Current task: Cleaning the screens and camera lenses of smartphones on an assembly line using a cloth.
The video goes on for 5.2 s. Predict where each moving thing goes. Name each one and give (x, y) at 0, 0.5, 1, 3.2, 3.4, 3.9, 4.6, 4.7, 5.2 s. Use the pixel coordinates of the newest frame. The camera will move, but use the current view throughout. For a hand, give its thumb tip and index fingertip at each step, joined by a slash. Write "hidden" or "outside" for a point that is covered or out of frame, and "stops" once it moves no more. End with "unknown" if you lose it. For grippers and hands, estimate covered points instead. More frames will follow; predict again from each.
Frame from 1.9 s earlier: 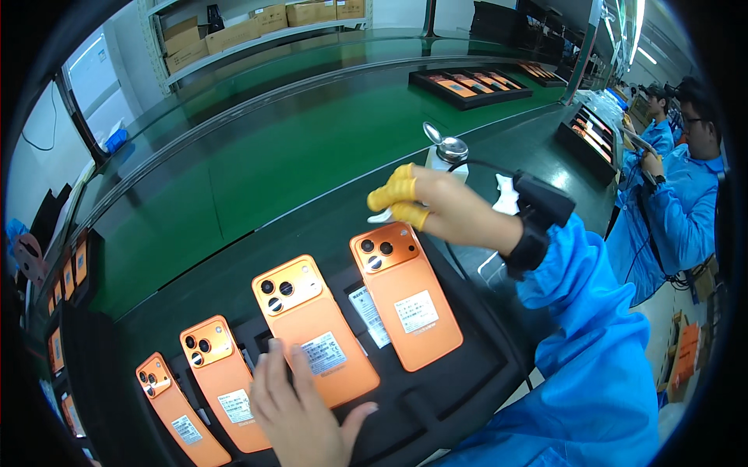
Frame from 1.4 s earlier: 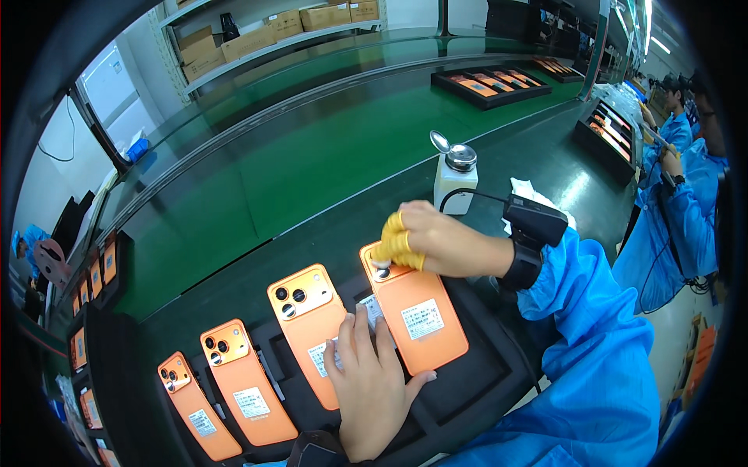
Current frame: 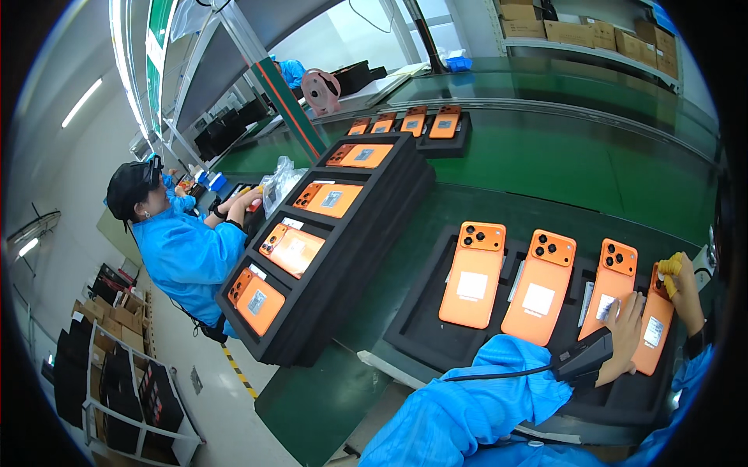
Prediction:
left hand: (630, 366)/(634, 314) (636, 364)/(639, 315) (633, 367)/(637, 317) (640, 358)/(639, 315) (643, 355)/(643, 314) (651, 338)/(647, 304) (646, 353)/(647, 312) (630, 366)/(632, 307) (617, 375)/(630, 315)
right hand: (668, 281)/(666, 272) (679, 283)/(680, 275) (680, 288)/(683, 284) (668, 298)/(670, 286) (678, 292)/(681, 280) (672, 284)/(674, 280) (673, 311)/(675, 306) (660, 304)/(664, 302) (651, 281)/(649, 268)

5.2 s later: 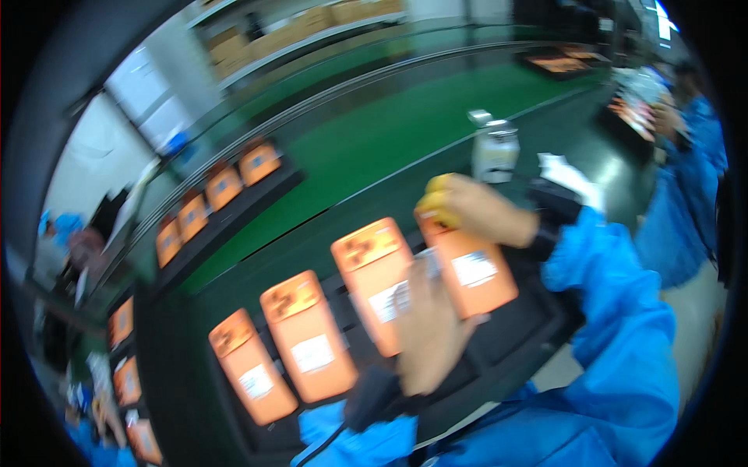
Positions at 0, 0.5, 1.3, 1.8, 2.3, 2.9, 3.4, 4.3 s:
small white cleaning cloth: hidden hidden hidden hidden hidden (499, 216) (515, 238) (506, 270)
left hand: (479, 318)/(440, 268) (482, 290)/(442, 256) (486, 271)/(453, 247) (496, 280)/(455, 247) (499, 264)/(461, 237) (488, 297)/(451, 264) (296, 395)/(257, 371) (275, 369)/(206, 340)
right hand: (441, 216)/(428, 208) (448, 218)/(446, 218) (482, 205)/(478, 202) (468, 191)/(463, 190) (483, 169)/(478, 165) (500, 213)/(494, 208) (522, 229)/(519, 218) (511, 268)/(508, 262)

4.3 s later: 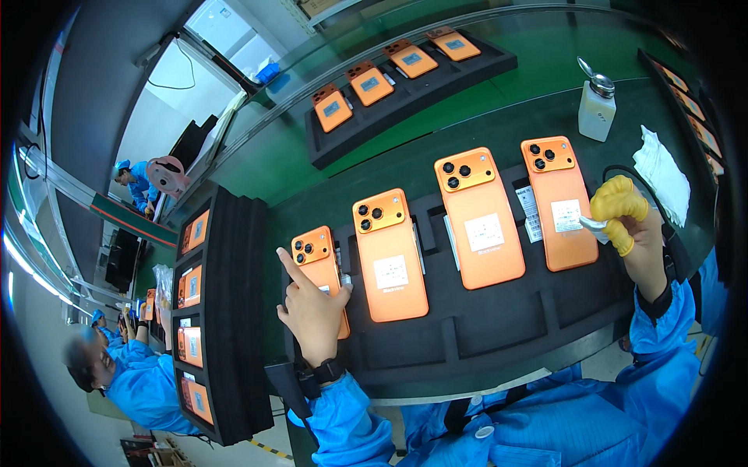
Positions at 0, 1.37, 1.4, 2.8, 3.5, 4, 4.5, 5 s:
small white cleaning cloth: (595, 228) (598, 216) (598, 217) (605, 201) (612, 189) (611, 196) (610, 203) (615, 209)
orange smartphone: (321, 281) (239, 329) (239, 328) (236, 334) (230, 314) (249, 309) (248, 307) (242, 323)
left hand: (345, 290)/(280, 254) (199, 368)/(217, 287) (200, 368)/(217, 287) (204, 378)/(217, 300) (193, 349)/(223, 275) (216, 334)/(253, 269) (213, 341)/(252, 271) (211, 363)/(233, 295)
right hand: (599, 228)/(598, 219) (602, 211)/(600, 202) (602, 212)/(600, 203) (609, 191)/(608, 187) (619, 178)/(616, 172) unknown

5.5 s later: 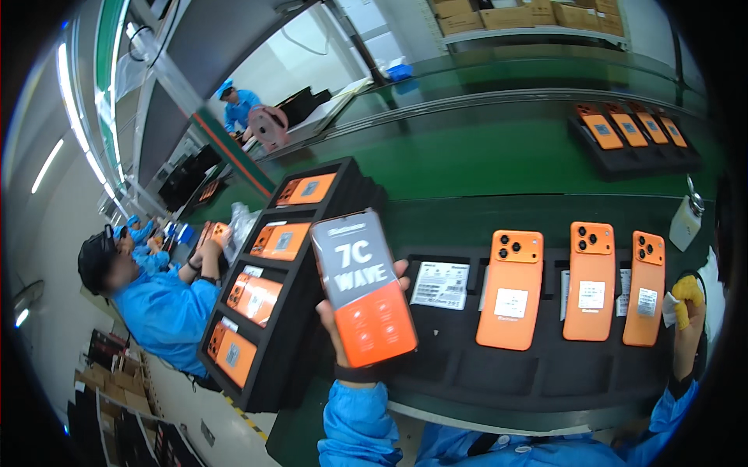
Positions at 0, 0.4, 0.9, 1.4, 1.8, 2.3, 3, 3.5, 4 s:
small white cleaning cloth: (670, 309) (667, 296) (666, 299) (663, 304) (624, 326) (598, 347) (575, 357) (568, 377) (563, 380)
orange smartphone: (363, 288) (371, 291) (387, 288) (390, 282) (391, 282) (383, 285) (363, 301) (352, 314) (345, 312)
left hand: (305, 306)/(368, 256) (324, 296)/(378, 257) (353, 298)/(391, 253) (403, 295)/(351, 251) (402, 292)/(354, 251) (382, 299)/(356, 252) (297, 335)/(361, 272) (292, 335)/(359, 286) (286, 333)/(353, 288)

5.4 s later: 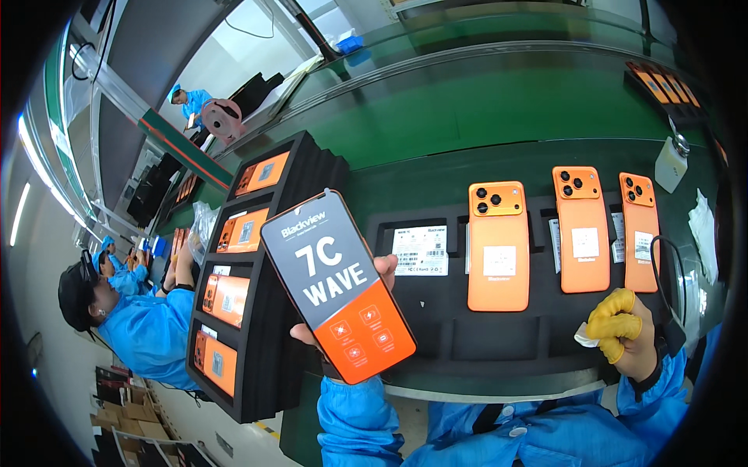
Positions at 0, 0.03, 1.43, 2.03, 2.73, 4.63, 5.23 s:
small white cleaning cloth: (586, 336) (585, 335) (589, 329) (579, 339) (578, 340) (586, 320) (588, 311)
orange smartphone: (338, 287) (340, 286) (342, 281) (401, 250) (415, 254) stops
left hand: (270, 339)/(329, 252) (274, 337)/(334, 251) (290, 317)/(347, 238) (424, 257)/(377, 198) (496, 429)/(544, 405) outside/(480, 428) (394, 400)/(396, 305)
right hand: (589, 338)/(585, 334) (589, 337)/(587, 333) (594, 330)/(594, 325) (585, 341)/(583, 334) (588, 344)/(581, 337) (593, 324)/(589, 317) (595, 314)/(595, 309)

